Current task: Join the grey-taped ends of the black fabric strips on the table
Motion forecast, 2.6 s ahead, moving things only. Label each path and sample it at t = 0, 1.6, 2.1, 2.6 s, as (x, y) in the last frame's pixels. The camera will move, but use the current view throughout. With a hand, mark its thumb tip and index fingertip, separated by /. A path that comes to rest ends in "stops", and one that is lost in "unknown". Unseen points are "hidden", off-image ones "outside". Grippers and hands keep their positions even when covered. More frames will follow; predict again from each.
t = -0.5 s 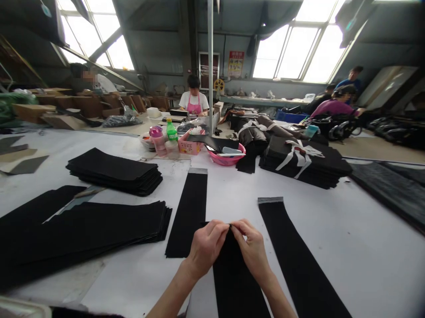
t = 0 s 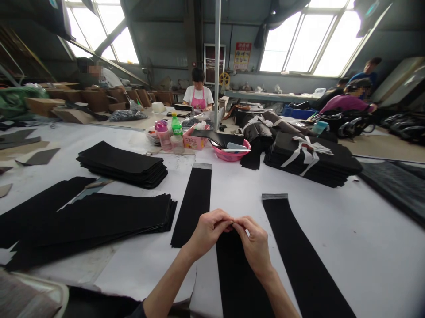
joined black fabric strip: (239, 283) hidden (231, 198) (111, 200)
left hand: (232, 222)/(235, 225) (209, 217)/(215, 218) (205, 250)/(208, 240) (58, 192)/(65, 187)

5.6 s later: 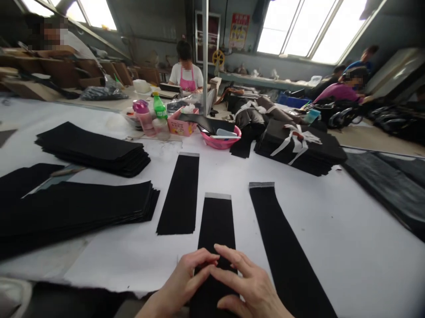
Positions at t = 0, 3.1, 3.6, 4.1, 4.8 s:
left hand: (215, 269)/(221, 266) (192, 263)/(187, 271) (190, 260)/(190, 268) (187, 261)/(195, 264) (180, 259)/(184, 262)
right hand: (217, 304)/(210, 272) (192, 280)/(199, 253) (218, 257)/(211, 242) stops

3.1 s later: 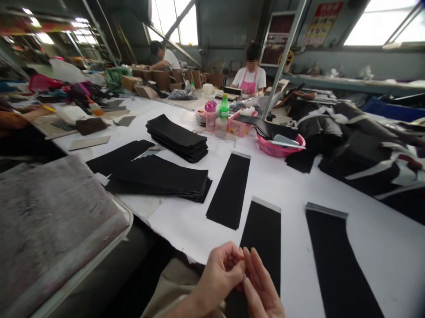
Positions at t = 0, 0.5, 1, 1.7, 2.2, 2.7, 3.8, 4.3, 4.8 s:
left hand: (251, 260)/(241, 265) (250, 257)/(246, 264) (247, 256)/(251, 262) (240, 251)/(241, 255) (257, 265)/(256, 278) (260, 266)/(252, 282) (249, 259)/(254, 257) unknown
right hand: (251, 277)/(253, 254) (273, 269)/(263, 250) (270, 267)/(260, 249) (271, 267)/(262, 250) (266, 269)/(258, 249) (268, 271)/(260, 250) (278, 276)/(272, 261) (331, 247)/(327, 243) (322, 234)/(321, 228)

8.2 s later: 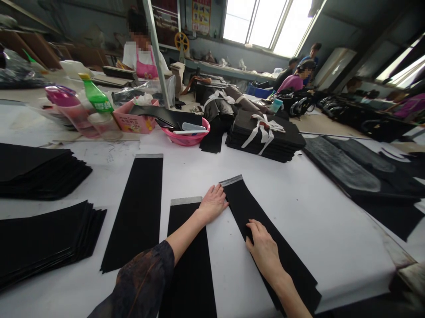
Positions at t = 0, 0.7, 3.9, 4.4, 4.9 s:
black fabric strip with grey-taped end: (267, 239) (267, 240) (243, 243) (247, 259) (253, 278)
right hand: (254, 237)/(247, 227) (254, 241)/(248, 227) (243, 217)/(241, 213) (244, 218)/(242, 215) (236, 223)/(231, 223)

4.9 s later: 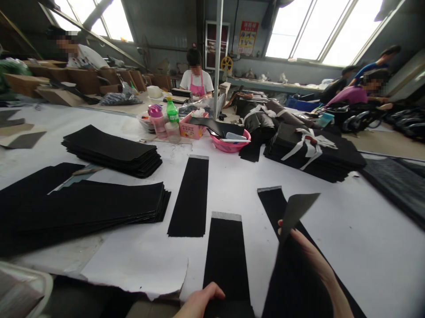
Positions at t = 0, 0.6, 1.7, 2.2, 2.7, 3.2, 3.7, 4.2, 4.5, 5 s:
black fabric strip with grey-taped end: (299, 283) (244, 289) (233, 283) (234, 280) (238, 269) (238, 264) stops
left hand: outside/(226, 304) (221, 299)/(222, 247) unknown
right hand: (286, 224)/(278, 224) (244, 256)/(235, 254) (243, 232)/(236, 230) (240, 233)/(240, 238) (242, 221)/(247, 230) (242, 219)/(243, 228) stops

